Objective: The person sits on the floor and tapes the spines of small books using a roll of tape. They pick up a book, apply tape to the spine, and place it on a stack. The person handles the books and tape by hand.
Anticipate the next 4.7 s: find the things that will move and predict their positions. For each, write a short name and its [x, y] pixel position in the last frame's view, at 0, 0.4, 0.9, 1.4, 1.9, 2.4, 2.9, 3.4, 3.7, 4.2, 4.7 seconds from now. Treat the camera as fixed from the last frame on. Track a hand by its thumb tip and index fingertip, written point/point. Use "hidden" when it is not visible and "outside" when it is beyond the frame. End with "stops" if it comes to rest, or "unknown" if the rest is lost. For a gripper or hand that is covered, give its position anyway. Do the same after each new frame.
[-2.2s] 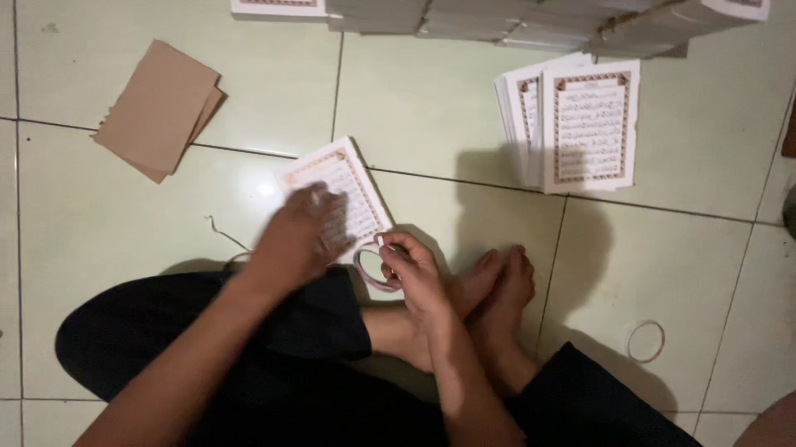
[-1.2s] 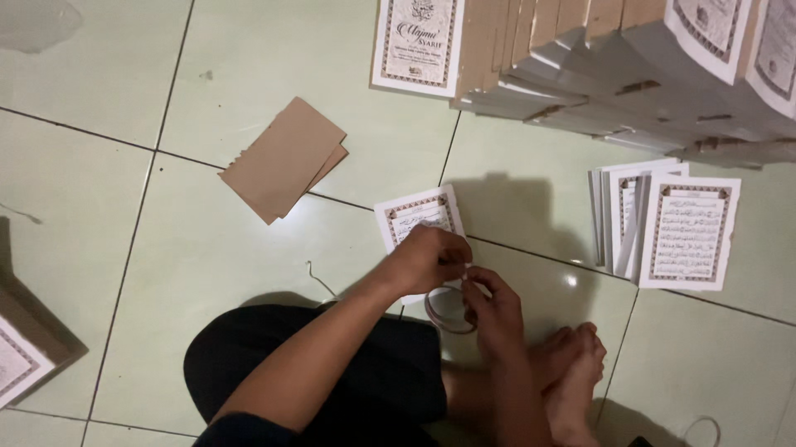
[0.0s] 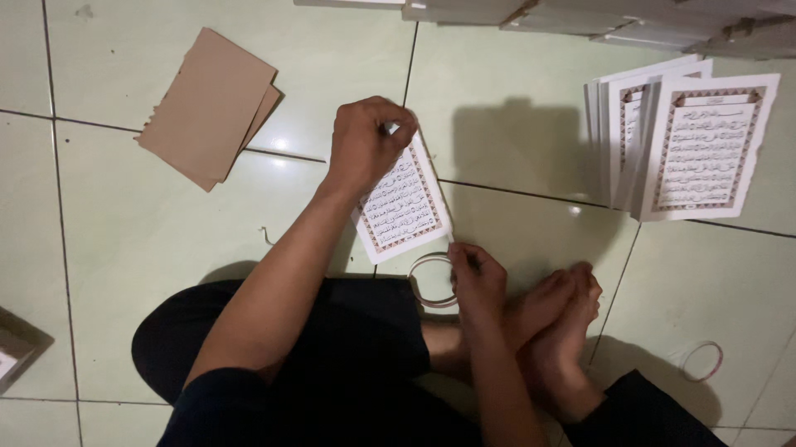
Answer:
roll of thin white tape: [435, 279] [437, 276] [440, 273] [439, 272] [437, 272] [472, 305] [465, 301] [464, 311] [463, 313] [443, 303] [446, 304]
small white book with ornate border: [393, 196] [395, 194] [403, 195] [399, 194] [401, 194] [394, 193] [374, 206] [324, 210] [344, 37] outside outside
left hand: [409, 135]/[417, 134] [410, 135]/[419, 133] [417, 129]/[419, 120] [415, 128]/[422, 126] [415, 129]/[421, 125] [444, 190]/[439, 148] [432, 242]/[428, 210] [326, 211]/[340, 144] [257, 76]/outside outside [413, 60]/[403, 41]
right hand: [456, 256]/[452, 256] [457, 253]/[454, 254] [458, 247]/[454, 253] [458, 240]/[453, 255] [458, 246]/[457, 256] [512, 281]/[501, 282] [514, 283]/[500, 280] [512, 289]/[499, 284] [512, 294]/[501, 287] [524, 275]/[500, 273] [485, 289]/[484, 287]

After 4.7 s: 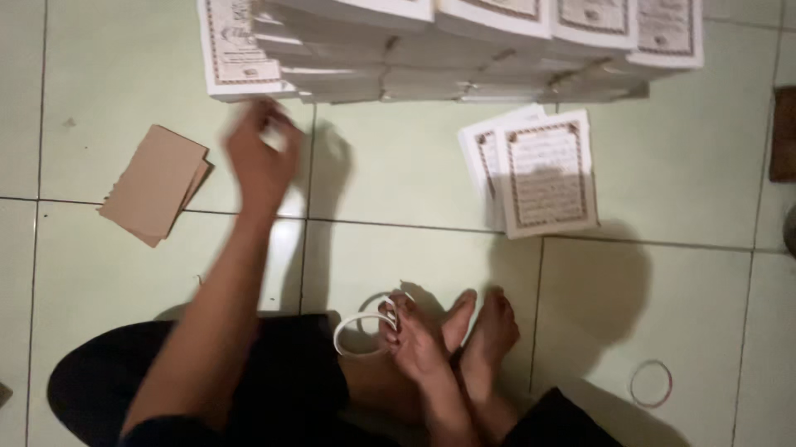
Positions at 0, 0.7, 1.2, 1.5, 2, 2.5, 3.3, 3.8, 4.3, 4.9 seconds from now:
roll of thin white tape: [364, 335] [370, 337] [373, 338] [371, 333] [385, 280] [371, 273] [369, 307] [364, 303] [358, 309] [356, 315]
small white book with ornate border: [547, 174] [523, 184] [329, 199] [311, 214] [306, 218] [313, 209] [302, 222] [302, 222] [318, 224] [318, 221]
left hand: [294, 131]/[283, 119] [507, 208]/[479, 187] [312, 230]/[300, 219] [295, 242]/[280, 230] [314, 256]/[291, 238] [352, 263]/[321, 232] [358, 290]/[356, 293] [323, 216]/[328, 219] [329, 172]/[336, 171] [330, 169]/[336, 168]
right hand: [400, 318]/[402, 317] [513, 311]/[502, 301] [441, 315]/[432, 313] [400, 318]/[399, 311] [383, 258]/[383, 257] [356, 262]/[358, 255] [370, 298]/[366, 292] [367, 289]/[370, 281] [373, 282]/[372, 285] [375, 287]/[374, 294]

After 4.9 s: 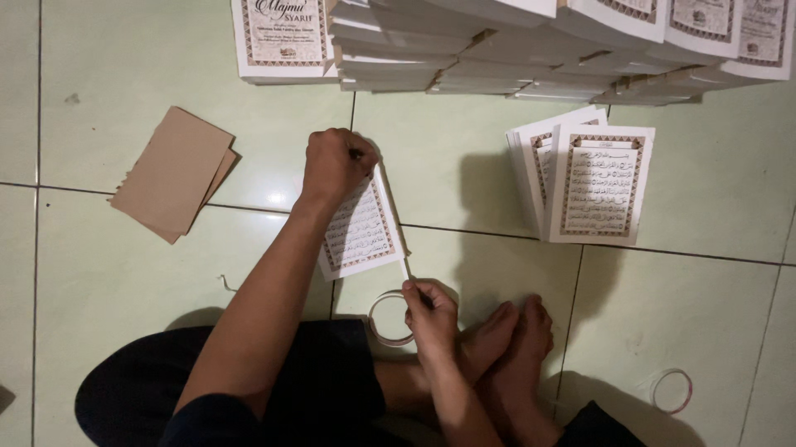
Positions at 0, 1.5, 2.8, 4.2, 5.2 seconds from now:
roll of thin white tape: [393, 319] [401, 319] [392, 300] [430, 369] [429, 358]
small white book with ornate border: [357, 220] [363, 223] [358, 216] [343, 230] outside
left hand: [369, 162]/[376, 162] [381, 164]/[385, 164] [406, 265]/[399, 210] [388, 263]/[391, 257] [168, 62]/[159, 12]
right hand: [410, 289]/[408, 295] [415, 290]/[416, 302] [415, 272]/[414, 288] [497, 333]/[501, 355] [470, 329]/[500, 339]

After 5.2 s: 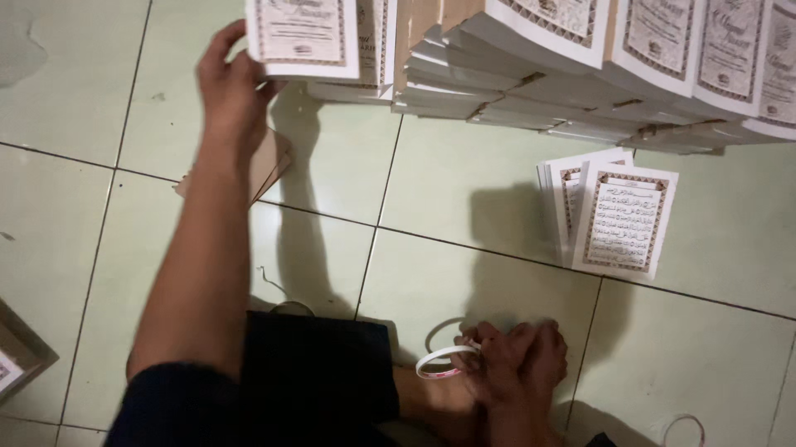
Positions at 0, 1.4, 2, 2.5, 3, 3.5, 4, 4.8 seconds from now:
roll of thin white tape: [446, 363] [441, 363] [438, 360] [451, 370] [452, 361] [435, 360] [424, 344] [407, 290]
small white book with ornate border: [302, 19] [348, 44] [357, 72] stops
small white book with ornate border: [626, 221] [626, 221] [626, 221] [634, 226] [592, 233] [392, 208] [381, 238] [372, 227]
left hand: [256, 74]/[258, 34] [337, 103]/[304, 55] [324, 101]/[290, 61] [610, 254]/[552, 221] [566, 262]/[533, 236] [390, 246]/[372, 234] [408, 303]/[392, 270] [401, 227]/[404, 220]
right hand: [488, 339]/[517, 351] [469, 335]/[509, 355] [511, 337]/[514, 360] [480, 353]/[478, 349] [568, 342]/[541, 340] [464, 354]/[460, 335] [439, 333]/[438, 319] [415, 260]/[418, 256]

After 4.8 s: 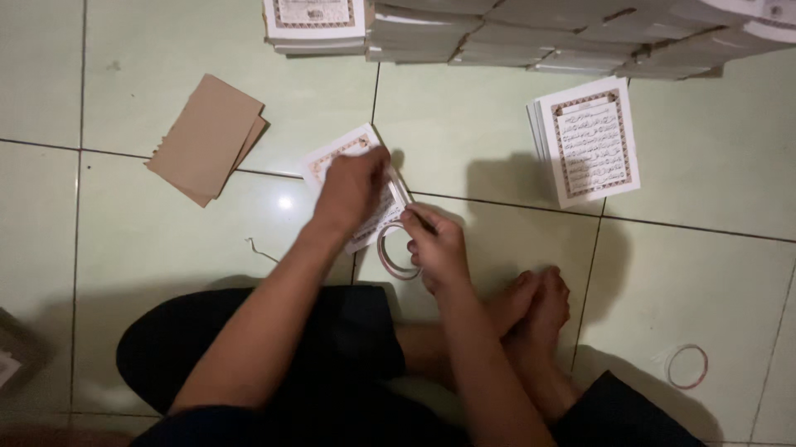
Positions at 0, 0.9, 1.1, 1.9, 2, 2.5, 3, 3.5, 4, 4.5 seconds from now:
roll of thin white tape: [399, 251] [399, 256] [400, 256] [399, 259] [402, 265] [411, 264] [411, 264] stops
small white book with ornate border: [357, 189] [362, 192] [363, 192] [360, 196] [364, 200] [371, 197] [373, 197] stops
left hand: [387, 187]/[389, 178] [357, 142]/[366, 142] [364, 136]/[370, 140] [364, 143]/[372, 141] [368, 143]/[376, 139] [376, 137]/[376, 129] [376, 138]/[380, 136] [380, 136]/[385, 134] stops
right hand: [404, 219]/[408, 215] [418, 234]/[416, 236] [419, 235]/[418, 237] [419, 241]/[417, 244] [423, 240]/[420, 244] [434, 239]/[431, 244] stops

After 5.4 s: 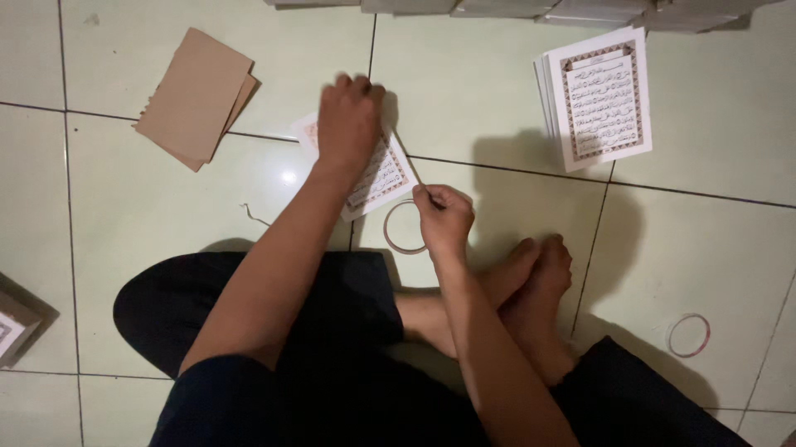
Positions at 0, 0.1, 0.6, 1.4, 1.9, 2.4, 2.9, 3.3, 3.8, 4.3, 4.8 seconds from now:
roll of thin white tape: [408, 226] [397, 228] [414, 224] [448, 240] [454, 234] [449, 232] [446, 231] [449, 230] [444, 225] [446, 223] [626, 170]
small white book with ornate border: [358, 159] [344, 155] [340, 151] [335, 178] [299, 154] [281, 126] [226, 91] outside outside outside outside
left hand: [363, 115]/[372, 101] [373, 147]/[375, 125] [403, 189]/[393, 157] [387, 192]/[397, 154] [338, 197]/[348, 160] [292, 161]/[302, 118] [205, 102]/[205, 66] outside outside outside [508, 100]/[479, 95]
right hand: [419, 194]/[418, 197] [410, 196]/[409, 199] [411, 200]/[414, 197] [452, 212]/[449, 211] [456, 209]/[453, 208] [455, 206]/[453, 207] [459, 206]/[456, 207] [466, 209]/[464, 206] [461, 206]/[464, 212] [463, 203]/[465, 206] [651, 137]/[650, 144]

